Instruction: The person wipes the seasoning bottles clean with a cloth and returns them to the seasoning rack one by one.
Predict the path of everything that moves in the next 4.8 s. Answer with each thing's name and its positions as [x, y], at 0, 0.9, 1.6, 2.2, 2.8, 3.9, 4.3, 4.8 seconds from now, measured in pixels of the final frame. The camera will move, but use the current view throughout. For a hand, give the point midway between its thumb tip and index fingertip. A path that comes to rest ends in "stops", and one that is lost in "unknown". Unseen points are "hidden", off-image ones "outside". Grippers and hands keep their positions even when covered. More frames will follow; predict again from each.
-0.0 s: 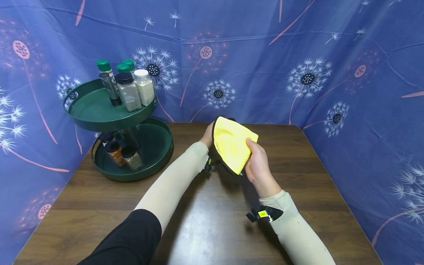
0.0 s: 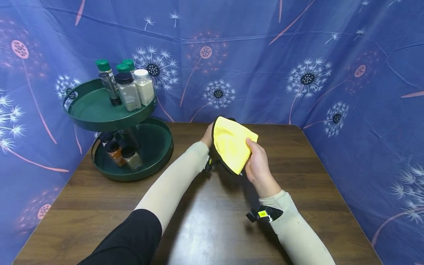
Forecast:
yellow cleaning cloth: [233, 144] [233, 145] [234, 143] [239, 141] [237, 143] [195, 159] [195, 166] [195, 162]
yellow spice bottle with black cap: hidden hidden [213, 115] [206, 151] [203, 176] [201, 180] stops
left hand: [227, 124] [225, 128] [217, 117] [212, 150] [208, 175] [210, 179] unknown
right hand: [249, 137] [250, 138] [251, 137] [256, 134] [252, 138] [203, 166] [205, 179] [207, 171]

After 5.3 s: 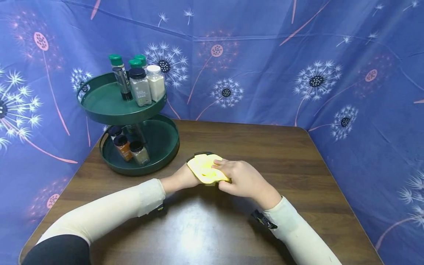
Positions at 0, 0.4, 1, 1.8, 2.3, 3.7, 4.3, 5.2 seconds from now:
yellow cleaning cloth: [205, 168] [203, 159] [208, 169] [223, 171] [224, 162] [224, 166] [229, 158] [220, 159]
right hand: [223, 179] [212, 168] [224, 177] [230, 169] [233, 159] [233, 163] [244, 152] [229, 158]

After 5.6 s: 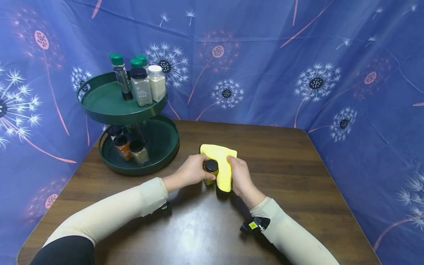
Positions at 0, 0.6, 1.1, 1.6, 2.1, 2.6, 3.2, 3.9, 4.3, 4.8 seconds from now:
yellow cleaning cloth: [222, 163] [221, 165] [222, 161] [224, 157] [221, 165] [227, 153] [223, 156] [224, 159] [221, 167] [222, 158]
right hand: [228, 159] [226, 162] [229, 159] [231, 154] [228, 160] [239, 146] [232, 152] [232, 156] [228, 164] [230, 156]

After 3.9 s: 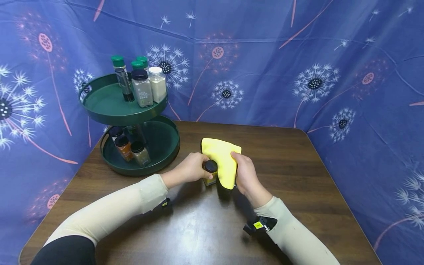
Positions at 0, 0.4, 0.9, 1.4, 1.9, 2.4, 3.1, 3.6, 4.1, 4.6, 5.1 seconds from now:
right hand: [231, 156] [227, 164] [230, 156] [228, 165] [235, 159] [231, 158] [232, 154] [229, 159] [227, 162] [231, 154] [228, 161]

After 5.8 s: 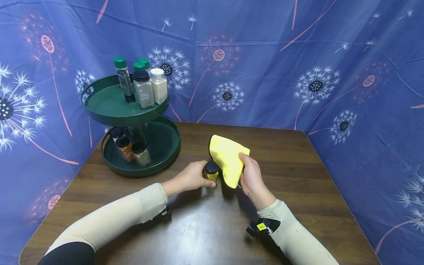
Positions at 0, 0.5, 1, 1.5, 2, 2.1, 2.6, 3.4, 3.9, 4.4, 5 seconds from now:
yellow cleaning cloth: [229, 158] [231, 155] [223, 156] [223, 162] [223, 158] [223, 159] [224, 165] [224, 160] [220, 161] [222, 161] [225, 162]
yellow spice bottle with black cap: [211, 174] [209, 159] [210, 156] [209, 151] [209, 158] [209, 160] [208, 156] [204, 153] [184, 146] [172, 140] [161, 140]
left hand: [216, 179] [216, 164] [220, 160] [220, 152] [219, 162] [221, 164] [218, 161] [212, 157] [190, 148] [177, 141] [165, 138]
right hand: [240, 154] [241, 153] [230, 150] [231, 151] [231, 151] [229, 151] [233, 154] [234, 152] [235, 155] [237, 155] [239, 155]

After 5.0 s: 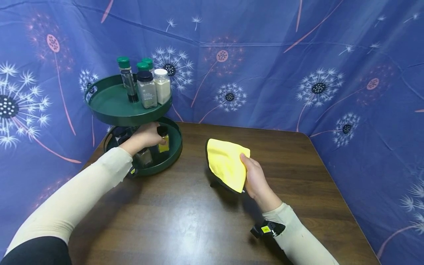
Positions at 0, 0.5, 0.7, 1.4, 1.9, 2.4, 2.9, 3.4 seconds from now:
yellow cleaning cloth: [227, 163] [226, 163] [226, 163] [230, 160] [234, 156] [225, 162] [215, 166] hidden
right hand: [241, 157] [241, 157] [241, 157] [242, 156] [244, 154] [233, 159] [222, 169] unknown

